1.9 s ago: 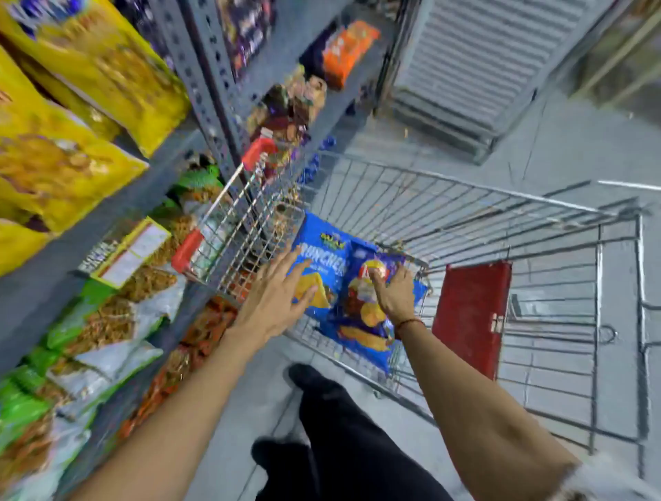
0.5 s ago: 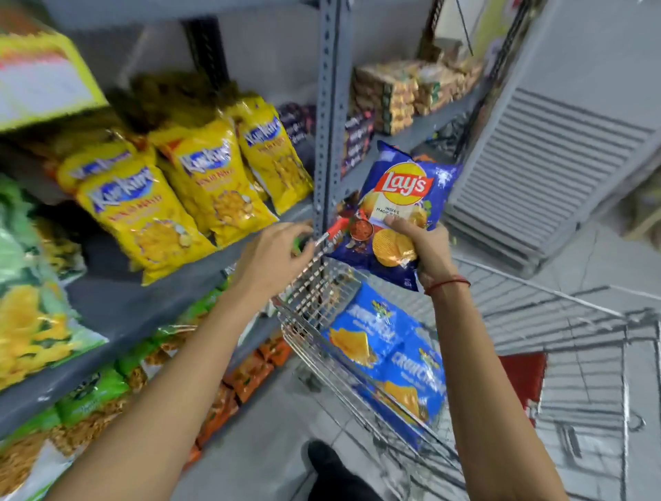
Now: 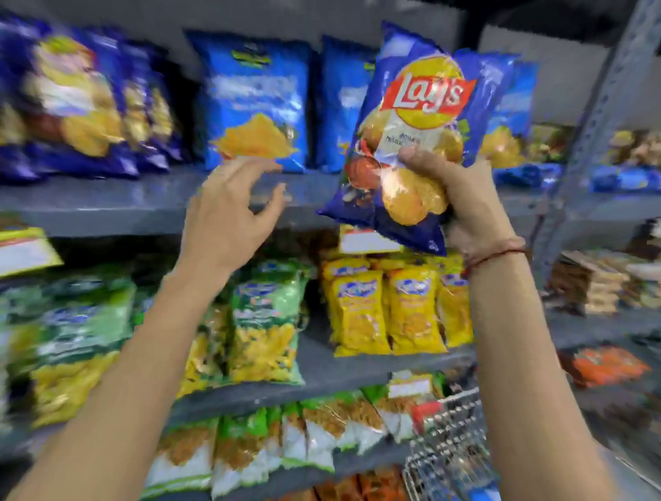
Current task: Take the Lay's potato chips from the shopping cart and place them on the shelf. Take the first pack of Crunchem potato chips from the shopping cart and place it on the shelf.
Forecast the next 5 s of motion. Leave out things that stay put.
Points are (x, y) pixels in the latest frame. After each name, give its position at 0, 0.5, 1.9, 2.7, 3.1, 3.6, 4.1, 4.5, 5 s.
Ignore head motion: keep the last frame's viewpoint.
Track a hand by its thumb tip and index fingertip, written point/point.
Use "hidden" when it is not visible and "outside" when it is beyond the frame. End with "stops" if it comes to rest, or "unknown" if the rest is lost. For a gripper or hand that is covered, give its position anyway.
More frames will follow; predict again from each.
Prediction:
dark blue Lay's chips bag: (415, 145) (153, 94) (141, 105) stops
blue Balaji Crunchem chips bag: hidden hidden hidden outside outside outside (606, 397) (620, 219) (439, 93)
left hand: (279, 187)/(277, 170) (62, 171)/(54, 169) (339, 242)/(340, 239) outside/(489, 480) outside/(480, 494) outside/(506, 500) (598, 408)/(568, 383) (598, 239)/(574, 207) (435, 105)/(412, 87)
right hand: (395, 159)/(408, 140) (142, 114)/(169, 87) (389, 215)/(400, 205) outside outside outside (621, 418)/(635, 413) (639, 236)/(658, 221) (461, 96)/(473, 86)

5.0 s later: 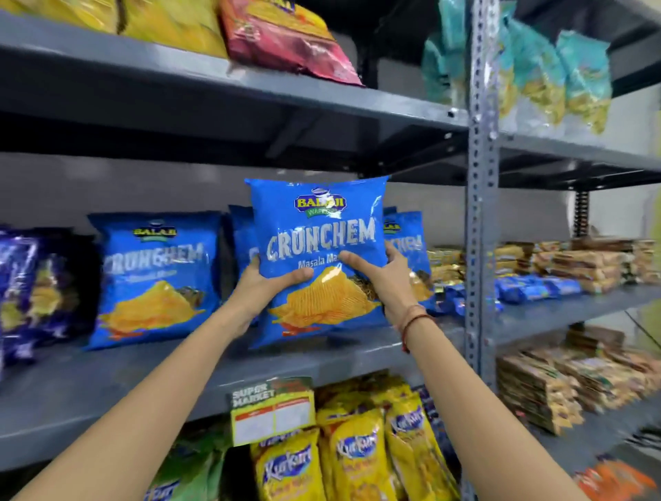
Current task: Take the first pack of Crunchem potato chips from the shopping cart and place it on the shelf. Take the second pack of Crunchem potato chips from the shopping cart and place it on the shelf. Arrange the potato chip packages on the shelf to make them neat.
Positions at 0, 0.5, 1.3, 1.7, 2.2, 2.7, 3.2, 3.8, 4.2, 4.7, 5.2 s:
blue Balaji Crunchem chips bag: (318, 258) (287, 275) (213, 288) stops
blue Balaji Crunchem chips bag: outside outside outside outside outside outside outside (363, 297) (183, 258) (117, 309) (152, 287)
left hand: (311, 274)/(296, 252) (287, 281)/(268, 270) (431, 400)/(423, 374) outside outside outside outside (346, 358)/(313, 301) (159, 301)/(130, 259) (99, 339)/(68, 310) (58, 330)/(20, 286)
right hand: (340, 258)/(355, 244) (308, 274)/(319, 268) (460, 392)/(471, 386) outside outside outside outside (372, 312)/(389, 292) (175, 255)/(214, 243) (112, 301)/(155, 293) (143, 257)/(212, 229)

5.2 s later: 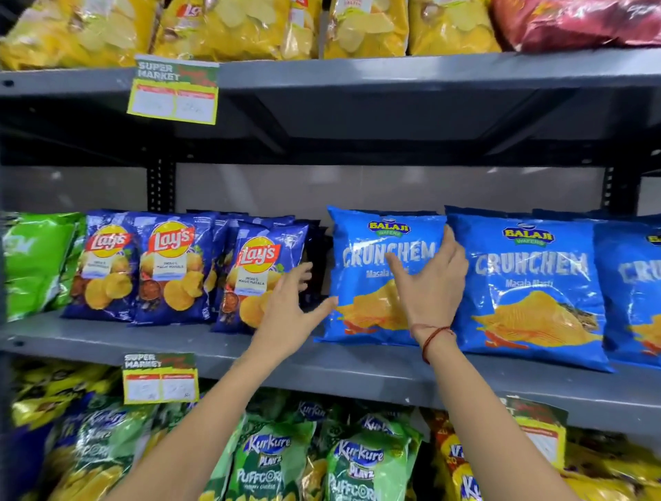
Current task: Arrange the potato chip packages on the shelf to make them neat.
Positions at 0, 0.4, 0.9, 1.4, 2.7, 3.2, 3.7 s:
dark blue Lay's chips bag: (258, 277) (253, 281) (241, 273) stops
left hand: (334, 300)/(311, 262) (202, 327)/(198, 307) (184, 334)/(175, 360) (185, 336)/(184, 357) (372, 271)/(343, 256) (426, 245)/(414, 225) (492, 266)/(445, 267)
right hand: (390, 250)/(447, 229) (243, 290)/(305, 257) (219, 307)/(278, 256) (217, 305)/(287, 257) (387, 269)/(422, 256) (490, 248)/(515, 235) (561, 263)/(581, 272)

